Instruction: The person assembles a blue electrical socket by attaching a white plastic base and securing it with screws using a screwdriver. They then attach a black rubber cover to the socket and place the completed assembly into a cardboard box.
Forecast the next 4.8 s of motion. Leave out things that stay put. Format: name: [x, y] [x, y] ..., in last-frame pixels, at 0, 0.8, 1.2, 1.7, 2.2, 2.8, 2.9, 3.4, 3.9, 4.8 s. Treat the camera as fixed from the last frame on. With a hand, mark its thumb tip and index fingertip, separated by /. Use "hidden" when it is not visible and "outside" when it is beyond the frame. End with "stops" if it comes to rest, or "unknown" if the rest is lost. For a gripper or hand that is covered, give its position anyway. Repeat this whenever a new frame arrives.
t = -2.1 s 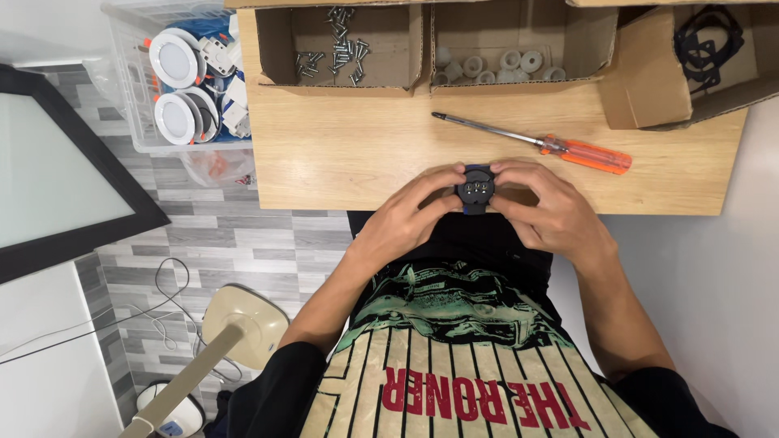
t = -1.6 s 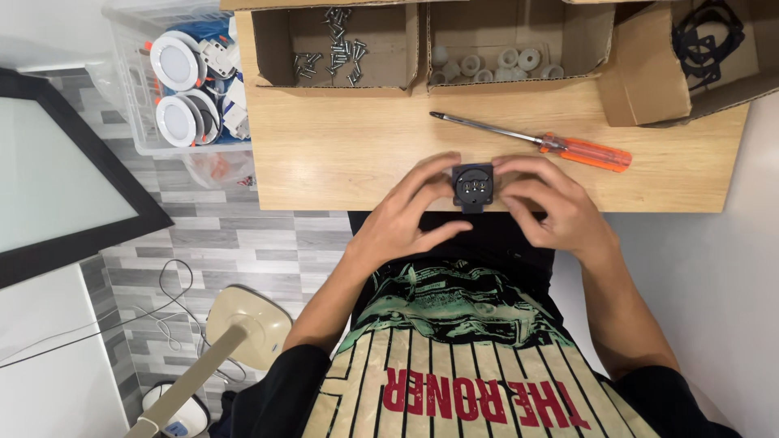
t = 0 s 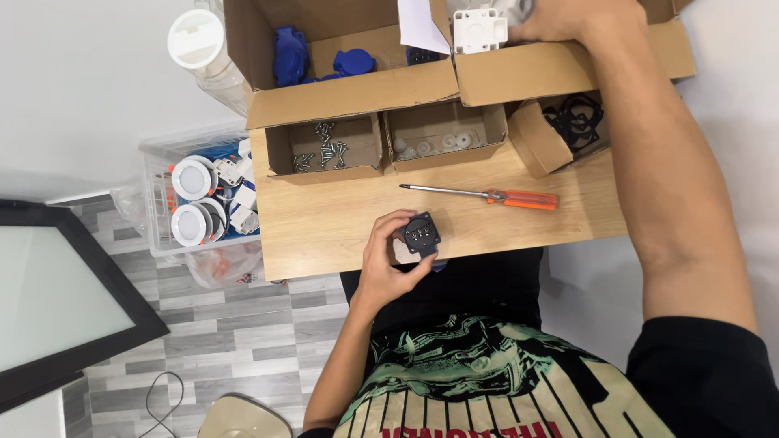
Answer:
blue socket with black back: [420, 234] [386, 239] [371, 232] [382, 240] [417, 233] [424, 236] stops
white plastic base: hidden [484, 189] [428, 234] [425, 239] [437, 235] [437, 232] [437, 232] [438, 231] [438, 230] [427, 235]
left hand: [434, 254]/[408, 222] [399, 262]/[364, 229] [376, 258]/[349, 219] [368, 256]/[367, 215] [426, 252]/[422, 227] [430, 253]/[430, 231] [431, 252]/[431, 231] [432, 249]/[430, 232] [433, 249]/[432, 229] [432, 254]/[422, 233]
right hand: [495, 37]/[535, 16] [491, 220]/[499, 151] [427, 256]/[427, 213] [424, 257]/[420, 218] [426, 260]/[431, 191] [432, 255]/[433, 191] [430, 255]/[432, 191] [434, 257]/[432, 205] [434, 256]/[426, 205] [401, 150]/[396, 151]

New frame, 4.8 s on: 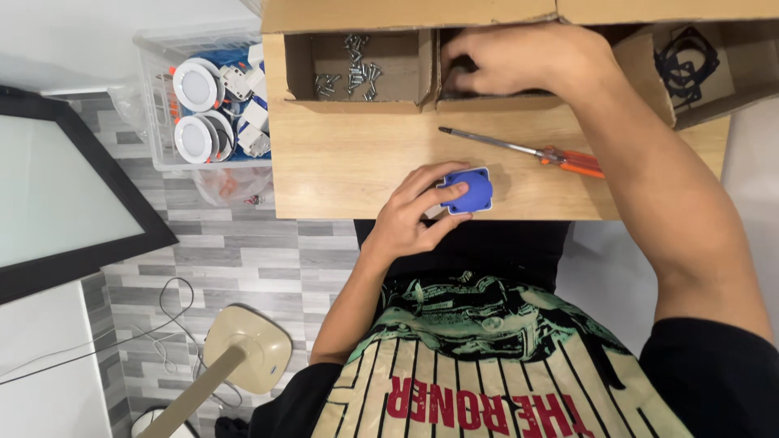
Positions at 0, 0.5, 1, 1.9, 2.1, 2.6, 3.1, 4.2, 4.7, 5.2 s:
blue socket with black back: [467, 191] [472, 187] [475, 189] [467, 206] [465, 202] [465, 196] [471, 202] [460, 204] [470, 220] [466, 215]
small white grommet: hidden hidden [484, 80] [514, 202] [514, 206] [498, 207] [501, 210] hidden hidden hidden
left hand: [470, 216]/[464, 191] [481, 214]/[470, 186] [490, 234]/[474, 186] [477, 227]/[484, 188] [479, 220]/[474, 180] [491, 215]/[468, 168] [495, 215]/[474, 173] [484, 224]/[470, 178] [477, 228]/[476, 208] [485, 230]/[473, 194]
right hand: [453, 80]/[444, 80] [473, 74]/[456, 75] [488, 89]/[477, 79] [512, 209]/[514, 194] [510, 214]/[516, 199] [497, 209]/[499, 202] [499, 208]/[501, 206] [475, 226]/[485, 199] [508, 195]/[495, 243] [500, 223]/[501, 209]

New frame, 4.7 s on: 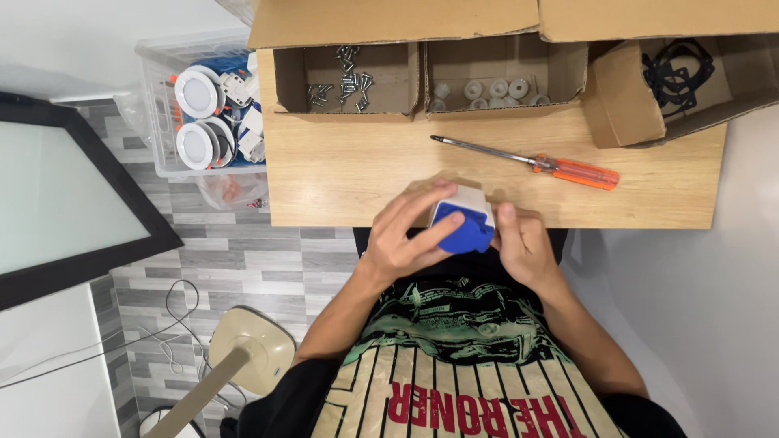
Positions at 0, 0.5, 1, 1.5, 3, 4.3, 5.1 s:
blue socket with black back: [464, 229] [458, 224] [460, 207] [459, 202] [453, 201] [450, 211] [450, 211]
white plastic base: [465, 202] [463, 202] [460, 196] [457, 196] [445, 198] [446, 209] [446, 209]
orange-handled screwdriver: [529, 161] [529, 161] [529, 161] [527, 163] [420, 81] [605, 200] [611, 215]
small metal screw: hidden hidden hidden hidden [341, 70] [425, 183] [444, 208]
left hand: [470, 236]/[469, 217] [478, 238]/[464, 204] [475, 218]/[459, 189] [480, 220]/[455, 184] [476, 215]/[457, 180] [438, 193]/[418, 176] [437, 220]/[434, 212]
right hand: [504, 203]/[491, 250] [496, 230]/[497, 215] [537, 198]/[559, 190] [572, 186]/[585, 172] [449, 102]/[455, 78] [747, 251]/[688, 201] [761, 257]/[693, 193]

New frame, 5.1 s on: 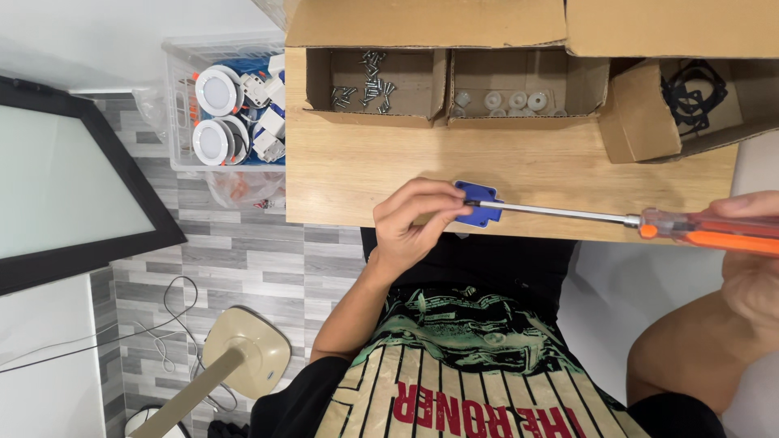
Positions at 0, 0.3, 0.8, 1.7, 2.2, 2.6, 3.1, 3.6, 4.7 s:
orange-handled screwdriver: [633, 220] [634, 229] [645, 224] [569, 180] [558, 189] [556, 187] [555, 200] stops
small metal screw: [469, 203] [468, 214] [496, 213] [500, 193] stops
left hand: [465, 212]/[463, 204] [474, 222]/[465, 212] [508, 247]/[490, 196] [500, 233]/[493, 194] stops
right hand: outside/[717, 201] [762, 218]/[704, 190] [762, 260]/[711, 190] [607, 195]/[618, 123] [522, 207]/[569, 143] [563, 204]/[568, 153] [525, 235]/[543, 167] [523, 208]/[555, 165] [514, 229]/[556, 154]

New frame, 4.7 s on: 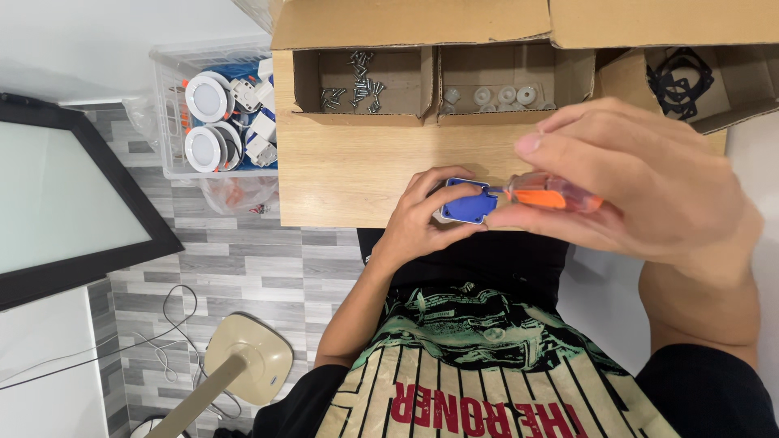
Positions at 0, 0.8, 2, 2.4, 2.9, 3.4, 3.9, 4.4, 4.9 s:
orange-handled screwdriver: [536, 195] [528, 208] [453, 80] [426, 71] [456, 83] [547, 121] [590, 143] [610, 184] [644, 220]
left hand: [484, 226]/[479, 190] [483, 228]/[473, 184] [487, 231]/[480, 191] [486, 231]/[479, 190] [488, 238]/[481, 190] [428, 191]/[413, 164] [375, 167]/[368, 151] [376, 72]/[385, 63] [371, 90]/[385, 90]
right hand: [495, 225]/[530, 149] [535, 233]/[517, 193] [477, 108]/[477, 87] [444, 92]/[465, 72] [490, 103]/[513, 85] [589, 148]/[657, 140] [647, 176]/[725, 166] [681, 215]/[712, 209] [721, 256]/[732, 248]

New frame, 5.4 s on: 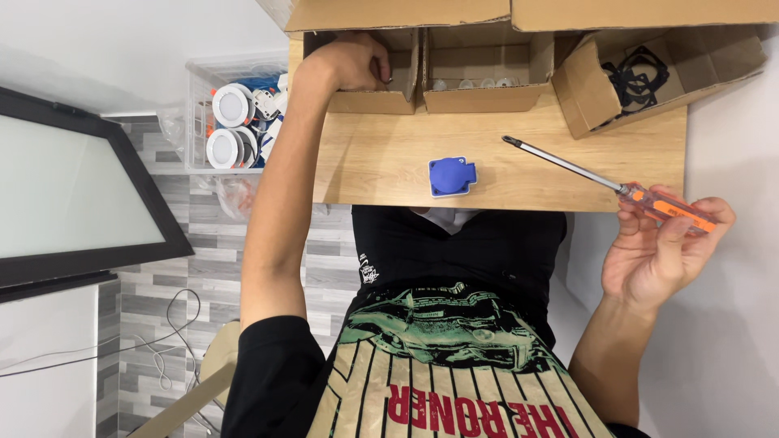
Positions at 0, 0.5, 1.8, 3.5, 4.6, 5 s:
white plastic base: [450, 183] [450, 183] [450, 183] [426, 191] [446, 189] [449, 188]
orange-handled screwdriver: [618, 189] [607, 180] [594, 191] [593, 208] [502, 178] [505, 166]
small metal screw: hidden hidden [402, 147] [471, 205] [444, 165] [446, 159]
left hand: [376, 87]/[384, 85] [386, 92]/[384, 80] [395, 154]/[397, 148] [450, 207]/[440, 159] [437, 194]/[444, 164] [444, 193]/[442, 166]
right hand: [684, 213]/[696, 211] [669, 201]/[683, 199] [661, 193]/[667, 188] [658, 206]/[625, 193] [514, 229]/[529, 162] [535, 193]/[528, 140]

